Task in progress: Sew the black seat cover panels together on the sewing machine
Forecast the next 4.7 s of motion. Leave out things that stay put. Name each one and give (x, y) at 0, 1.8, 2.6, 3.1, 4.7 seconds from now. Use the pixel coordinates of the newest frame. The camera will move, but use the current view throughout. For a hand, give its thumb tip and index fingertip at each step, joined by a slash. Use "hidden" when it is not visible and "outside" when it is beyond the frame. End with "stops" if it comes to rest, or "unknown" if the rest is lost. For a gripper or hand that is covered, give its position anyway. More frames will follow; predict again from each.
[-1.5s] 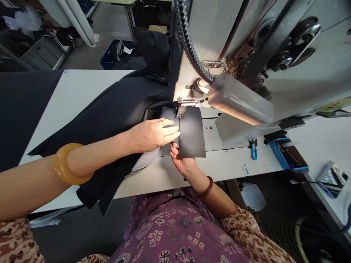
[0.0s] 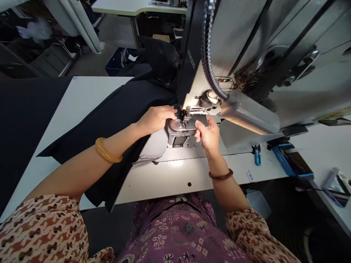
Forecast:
black seat cover: (115, 117) (106, 125) (102, 132) (107, 132) (92, 146)
blue thread snips: (257, 155) (257, 155) (255, 158) (191, 85) (216, 173)
left hand: (170, 117)/(177, 121) (155, 77)/(158, 78) (162, 78)/(161, 84) (161, 78)/(163, 81) (206, 195)/(202, 199)

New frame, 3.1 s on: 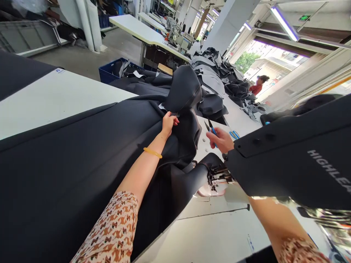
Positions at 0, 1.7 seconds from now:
blue thread snips: (213, 132) outside
left hand: (177, 111)/(178, 115) outside
right hand: (203, 128)/(207, 133) outside

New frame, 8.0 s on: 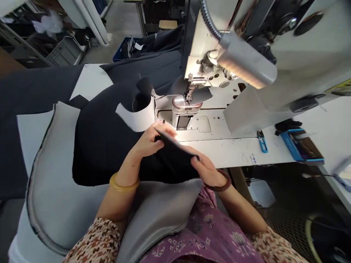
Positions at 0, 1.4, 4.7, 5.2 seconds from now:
black and grey seat cover: (110, 153) (124, 136) (123, 132) (128, 131)
left hand: (175, 138)/(174, 140) (174, 110)/(188, 105) (185, 118)/(191, 112) (172, 86)/(174, 85)
right hand: (190, 158)/(175, 148) (201, 94)/(202, 93) unknown

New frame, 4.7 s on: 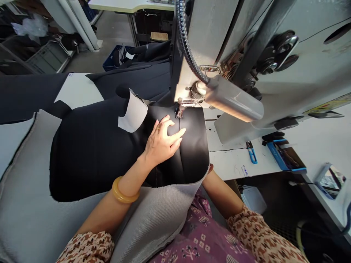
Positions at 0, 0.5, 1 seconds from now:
black and grey seat cover: (110, 157) (117, 153) (130, 153)
left hand: (178, 138)/(184, 131) (164, 104)/(166, 102) (171, 104)/(175, 106)

